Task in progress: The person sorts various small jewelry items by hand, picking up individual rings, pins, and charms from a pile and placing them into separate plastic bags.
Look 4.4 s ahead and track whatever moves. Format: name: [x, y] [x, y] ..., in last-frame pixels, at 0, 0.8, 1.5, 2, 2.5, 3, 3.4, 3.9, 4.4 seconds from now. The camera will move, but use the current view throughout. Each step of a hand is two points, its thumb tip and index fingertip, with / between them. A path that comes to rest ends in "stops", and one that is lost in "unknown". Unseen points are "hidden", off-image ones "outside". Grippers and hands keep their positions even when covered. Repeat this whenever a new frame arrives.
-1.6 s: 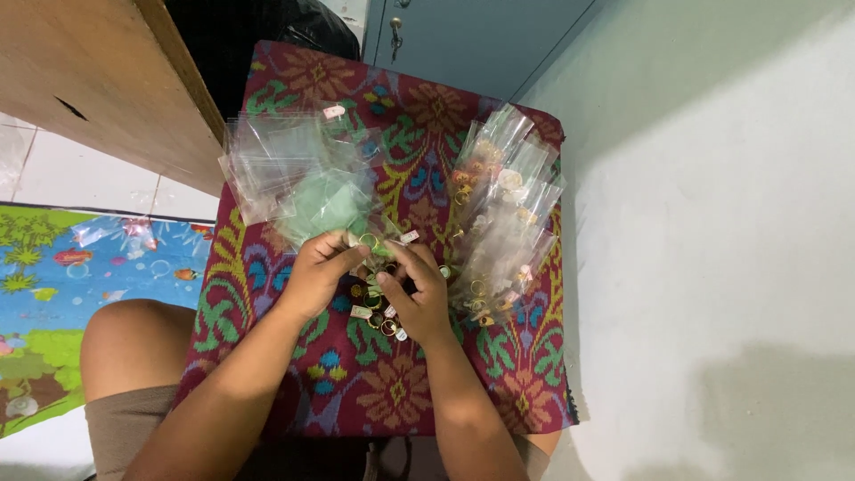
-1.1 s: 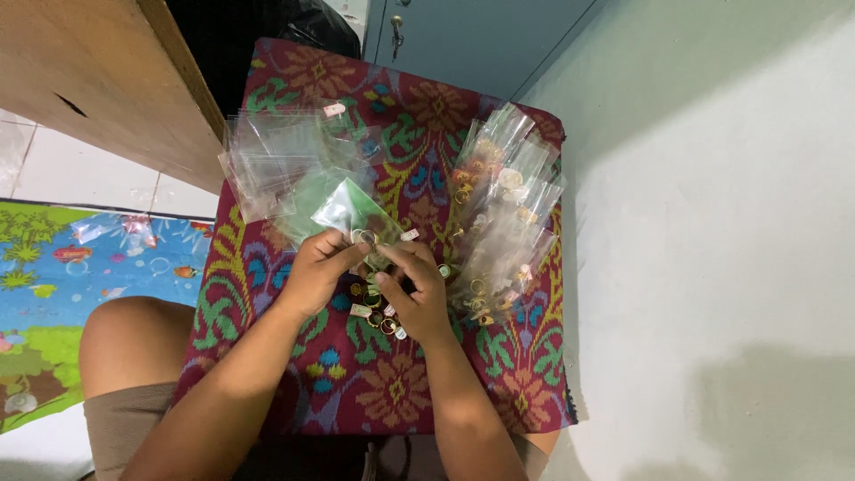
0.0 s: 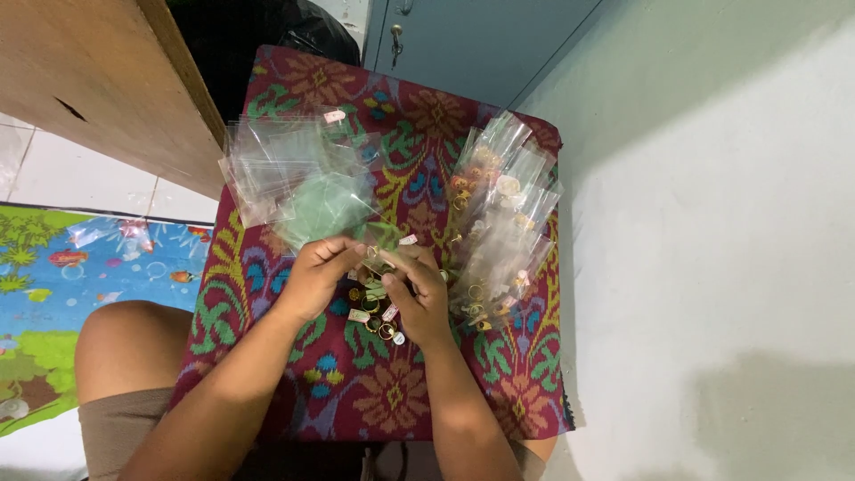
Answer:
clear plastic bag: [370, 234] [372, 235] [375, 235] [392, 241] [403, 248] [399, 243] [396, 240] [391, 244] [391, 245]
left hand: [364, 250]/[370, 258] [366, 250]/[370, 263] [375, 253]/[374, 276] [362, 246]/[372, 264] [369, 245]/[378, 264] [368, 247]/[375, 269] [367, 248]/[376, 261] [365, 254]/[372, 256] [365, 252]/[372, 253]

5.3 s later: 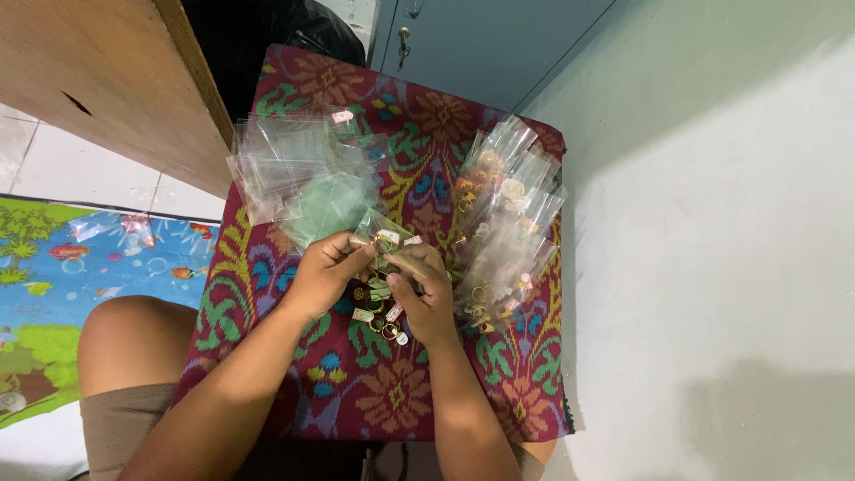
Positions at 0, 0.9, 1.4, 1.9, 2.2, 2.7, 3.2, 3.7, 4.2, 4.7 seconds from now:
clear plastic bag: [394, 244] [399, 252] [411, 265] [494, 310] [506, 302] stops
gold ring with price tag: [381, 246] [379, 255] [389, 266] [479, 344] [500, 340] stops
left hand: [370, 251]/[374, 256] [369, 250]/[373, 242] [363, 252]/[372, 243] [359, 250]/[371, 246] [357, 247]/[369, 245] [357, 247]/[367, 243] [357, 247]/[368, 245] [357, 247]/[368, 244] [346, 237]/[360, 239] [338, 235]/[347, 244]
right hand: [389, 269]/[383, 248] [396, 272]/[389, 257] [419, 275]/[420, 270] [497, 323]/[517, 300] [515, 326]/[524, 305] [491, 349]/[511, 336] [482, 343]/[503, 332] [366, 358]/[387, 315] [396, 288]/[391, 284] [397, 261]/[392, 253]

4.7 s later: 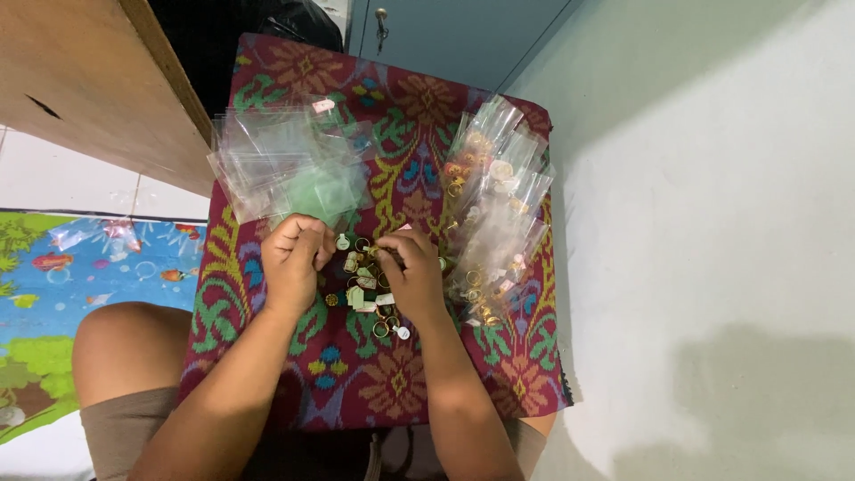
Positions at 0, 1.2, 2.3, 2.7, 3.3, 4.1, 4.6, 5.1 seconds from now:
gold ring with pink-white tag: [379, 250] [386, 246] [408, 235] [420, 233] [406, 239] [400, 228] [383, 240] [404, 233]
clear plastic bag: hidden hidden hidden [303, 201] [304, 199] [342, 233] [346, 240] [388, 239]
left hand: [320, 226]/[330, 234] [368, 252]/[366, 243] [365, 262]/[366, 248] [312, 222]/[312, 218] [338, 227]/[329, 216] [334, 233]/[339, 229] [346, 243]/[349, 237] [344, 256]/[366, 218]
right hand: [383, 249]/[377, 241] [400, 240]/[396, 237] [413, 232]/[411, 221] [422, 230]/[417, 219] [407, 239]/[418, 233] [415, 233]/[410, 223] [392, 241]/[382, 248] [415, 236]/[411, 236]

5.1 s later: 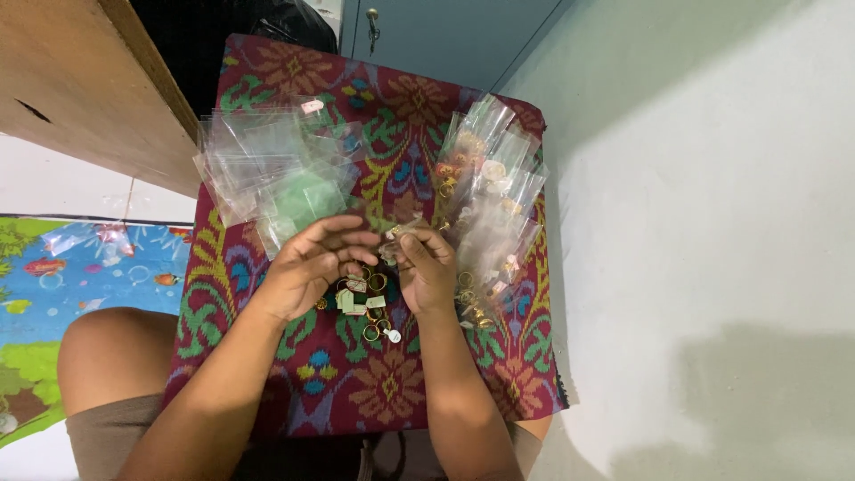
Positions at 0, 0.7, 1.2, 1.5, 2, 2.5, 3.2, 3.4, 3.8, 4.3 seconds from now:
gold ring with pink-white tag: [397, 234] [376, 244] [381, 241] [381, 237] [387, 235] [381, 238] [386, 233] [386, 233] [374, 234] [364, 238]
clear plastic bag: [381, 240] [335, 234] [328, 223] [329, 221] [327, 217] [323, 216] [329, 220] stops
left hand: [335, 258]/[358, 219] [348, 243]/[358, 233] [341, 232]/[345, 229] [348, 236]/[351, 229] [349, 235]/[352, 228] [346, 235]/[349, 235] [352, 237]/[353, 237] [352, 236]/[353, 237] [355, 237]/[355, 238] [358, 243]/[358, 233]
right hand: [409, 237]/[404, 237] [377, 246]/[377, 237] [391, 243]/[385, 233] [391, 244]/[389, 233] [398, 236]/[395, 227] [394, 238]/[388, 232] [400, 241]/[400, 233] [399, 239]/[399, 232] [388, 241]/[388, 234] [383, 241]/[374, 237]

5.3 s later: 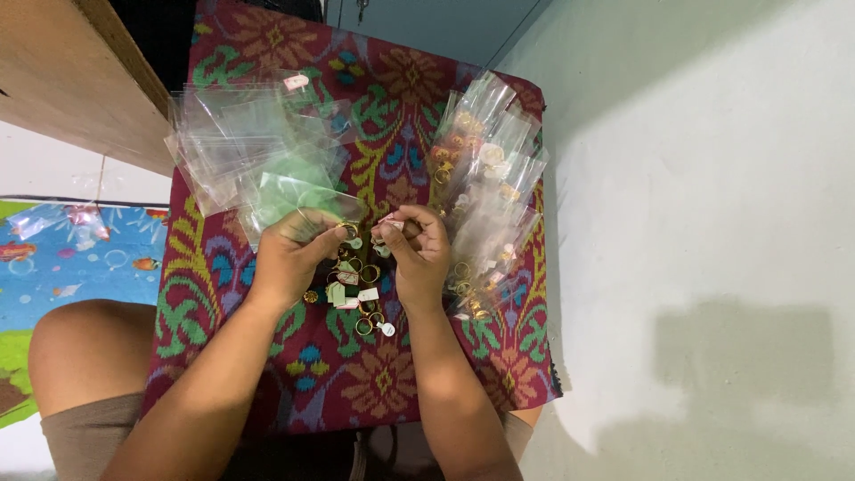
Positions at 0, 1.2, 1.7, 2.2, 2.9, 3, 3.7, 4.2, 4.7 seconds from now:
right hand: [388, 229]/[403, 213] [364, 234]/[367, 224] [375, 230]/[377, 228] [374, 228]/[374, 224] [364, 238]/[364, 214] [368, 236]/[368, 220] [367, 236]/[359, 224] [366, 237]/[356, 216] [377, 229]/[357, 224]

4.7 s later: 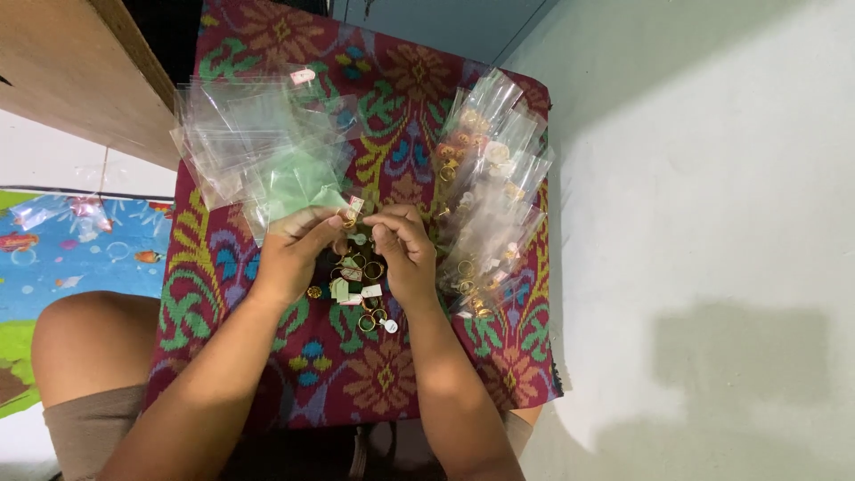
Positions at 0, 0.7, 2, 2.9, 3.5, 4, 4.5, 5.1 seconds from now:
clear plastic bag: [315, 206] [323, 205] [326, 194] [330, 196] [331, 194] [338, 194] stops
left hand: [338, 221]/[347, 215] [335, 218]/[348, 217] [340, 216]/[352, 224] [341, 217]/[353, 227] [341, 219]/[356, 223] [335, 210]/[349, 238] [336, 204]/[341, 248] [342, 213]/[354, 239]
right hand: [383, 226]/[363, 221] [385, 225]/[370, 216] [363, 235]/[363, 203] [365, 234]/[364, 221] [361, 236]/[358, 227] [367, 232]/[365, 229] [368, 234]/[358, 224] [358, 246]/[356, 208]

